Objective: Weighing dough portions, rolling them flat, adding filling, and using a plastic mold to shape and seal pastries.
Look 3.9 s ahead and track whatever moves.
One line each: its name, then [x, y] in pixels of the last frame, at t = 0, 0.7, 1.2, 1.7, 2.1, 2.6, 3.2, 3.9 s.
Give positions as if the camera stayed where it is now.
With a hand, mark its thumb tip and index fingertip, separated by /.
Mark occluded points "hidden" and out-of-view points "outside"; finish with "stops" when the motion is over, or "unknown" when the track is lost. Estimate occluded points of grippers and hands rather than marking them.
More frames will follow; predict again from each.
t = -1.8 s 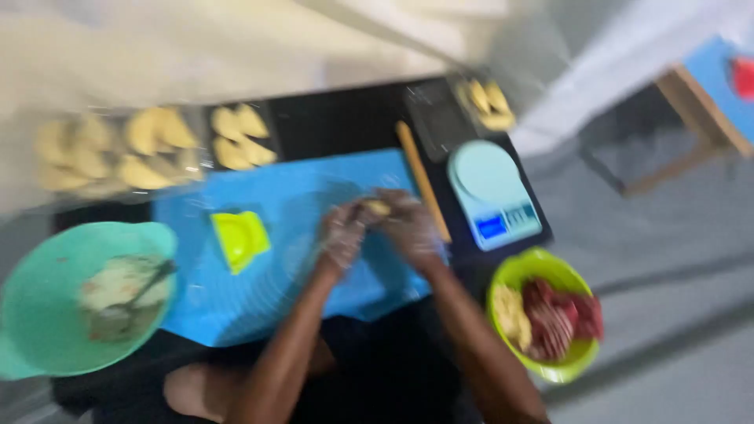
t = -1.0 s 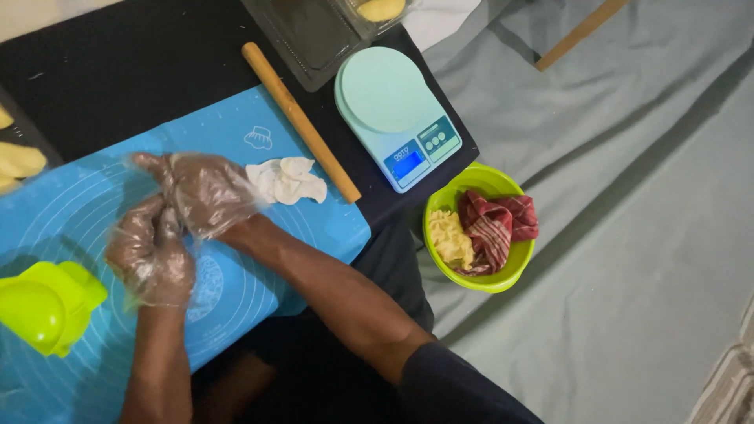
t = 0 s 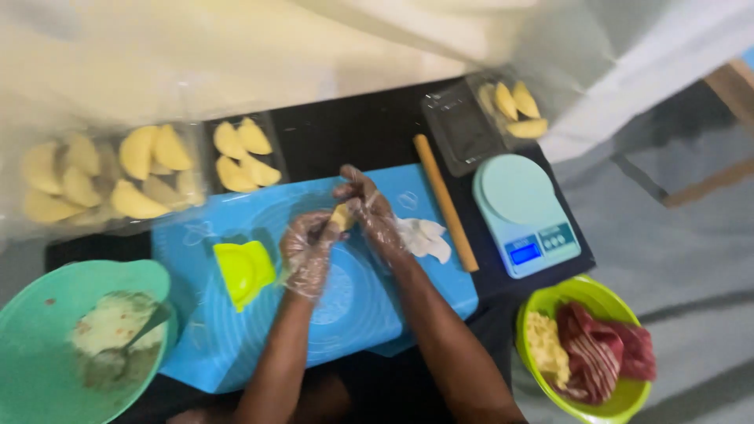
small piece of pale yellow dough: [341, 218] [314, 212] [311, 219] [300, 219] [322, 220] [301, 221] [323, 217] [318, 225]
left hand: [339, 221]/[328, 212] [310, 213]/[303, 199] [308, 212]/[309, 211] [281, 218]/[291, 219] [318, 212]/[322, 214] [284, 211]/[298, 219] [328, 218]/[310, 203] [293, 222]/[297, 203]
right hand: [349, 201]/[345, 167] [315, 218]/[315, 195] [316, 201]/[307, 197] [306, 216]/[306, 228] [324, 208]/[321, 221] [283, 259]/[284, 219] [316, 206]/[323, 216] [324, 208]/[323, 223]

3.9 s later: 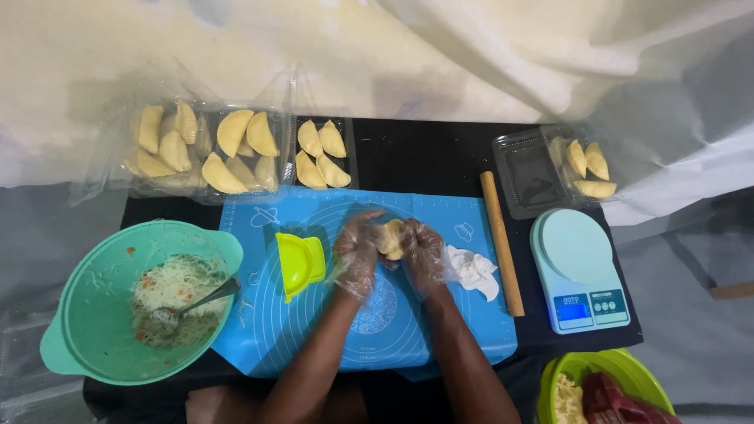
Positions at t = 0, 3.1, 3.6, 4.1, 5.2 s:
left hand: [369, 231]/[377, 214] [356, 242]/[377, 203] [385, 251]/[390, 228] [371, 215]/[384, 194] [374, 225]/[386, 203]
right hand: [400, 224]/[393, 238] [366, 247]/[380, 206] [383, 195]/[404, 167] [373, 233]/[393, 198] [367, 232]/[385, 193]

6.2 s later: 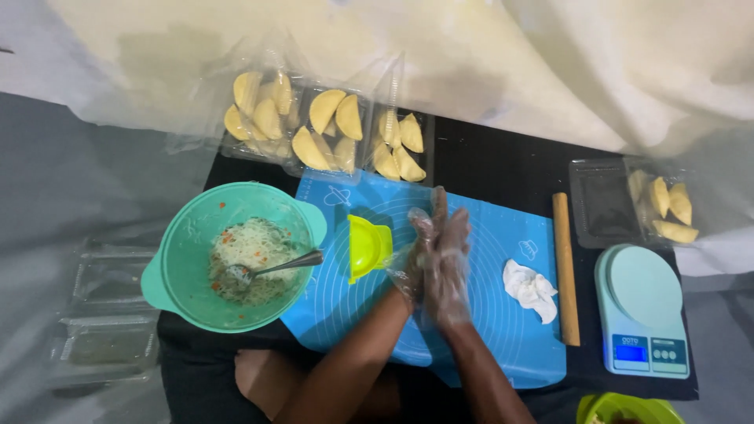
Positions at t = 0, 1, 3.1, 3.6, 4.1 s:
left hand: [419, 216]/[438, 197] [509, 268]/[504, 242] [435, 249]/[453, 219] [468, 255]/[475, 229] [463, 253]/[467, 236]
right hand: [429, 248]/[450, 211] [545, 218]/[560, 201] [441, 269]/[468, 220] [445, 242]/[478, 214] [510, 201]/[514, 198]

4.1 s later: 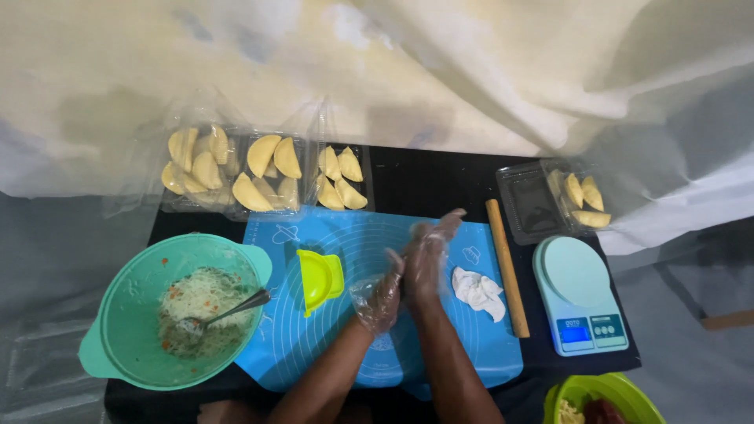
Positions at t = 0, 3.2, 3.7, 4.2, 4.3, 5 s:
left hand: [405, 271]/[405, 255] [403, 262]/[404, 247] [384, 257]/[398, 227] [392, 263]/[405, 242] [395, 267]/[398, 229] [451, 297]/[441, 248]
right hand: [430, 216]/[439, 211] [415, 209]/[443, 190] [375, 286]/[400, 247] [394, 223]/[431, 198] [384, 243]/[412, 213] [482, 227]/[480, 207]

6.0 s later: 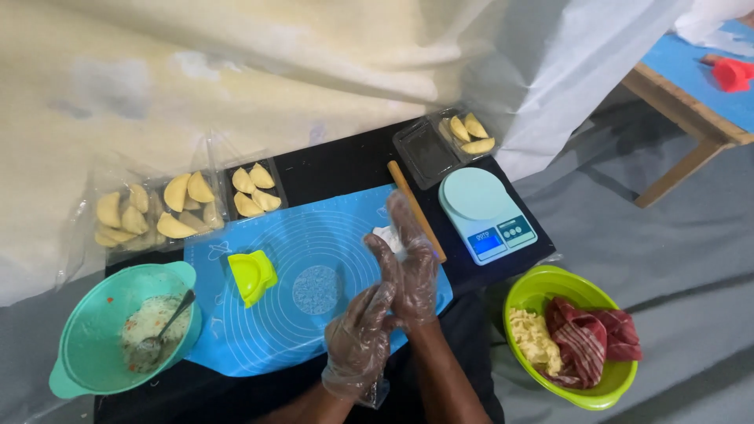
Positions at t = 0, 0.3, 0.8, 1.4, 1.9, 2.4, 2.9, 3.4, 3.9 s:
left hand: [402, 311]/[391, 288] [400, 312]/[394, 293] [374, 318]/[383, 308] [357, 286]/[362, 282] [361, 298]/[372, 281] [381, 299]/[373, 295] [383, 307]/[364, 279] [405, 312]/[399, 289] [398, 313]/[402, 304]
right hand: [365, 243]/[389, 200] [360, 241]/[386, 195] [346, 259]/[354, 210] [359, 271]/[350, 235] [371, 267]/[356, 234] [358, 277]/[356, 230] [341, 254]/[360, 202] [454, 254]/[408, 196] [436, 252]/[400, 206]

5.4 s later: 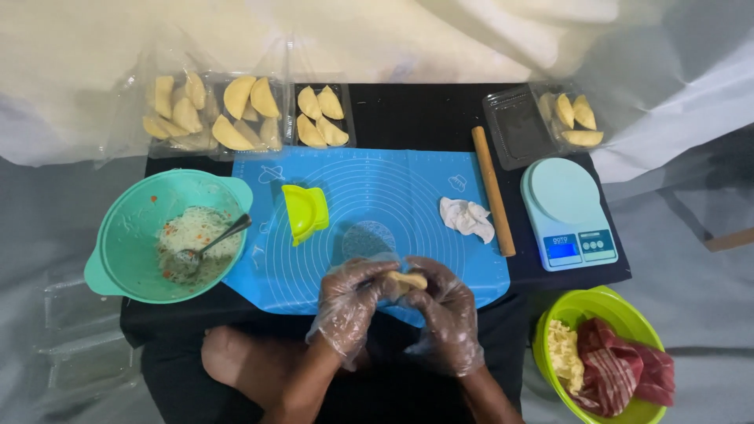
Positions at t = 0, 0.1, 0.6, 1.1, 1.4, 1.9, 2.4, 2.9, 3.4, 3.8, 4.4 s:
small piece of pale yellow dough: [408, 280] [409, 280] [394, 280] [389, 283] [405, 277] [396, 267] [395, 265] [382, 239] [381, 225] [381, 225] hidden
wooden rolling pin: [494, 191] [494, 191] [494, 191] [494, 191] [494, 191] [494, 191] [494, 191] [494, 191] [494, 191] [496, 196] [403, 235]
lime green plastic pastry mold: [304, 212] [304, 212] [304, 212] [304, 212] [304, 212] [304, 212] [304, 212] [304, 212] [293, 218] [281, 215] [272, 210]
left hand: [399, 291]/[399, 269] [403, 291]/[401, 269] [393, 286]/[395, 278] [390, 281]/[396, 276] [413, 286]/[409, 268] [404, 268]/[402, 275] [402, 262]/[392, 257] [374, 230]/[376, 230] [355, 218]/[356, 203] [331, 230]/[335, 220] [403, 187]/[403, 161]
right hand: [405, 293]/[405, 283] [409, 291]/[409, 278] [391, 303]/[404, 259] [406, 300]/[401, 279] [404, 284]/[401, 271] [395, 260]/[399, 269] [390, 264]/[397, 263] [387, 239]/[388, 232] [453, 208]/[461, 193] [488, 208]/[501, 211] [420, 275]/[415, 248]

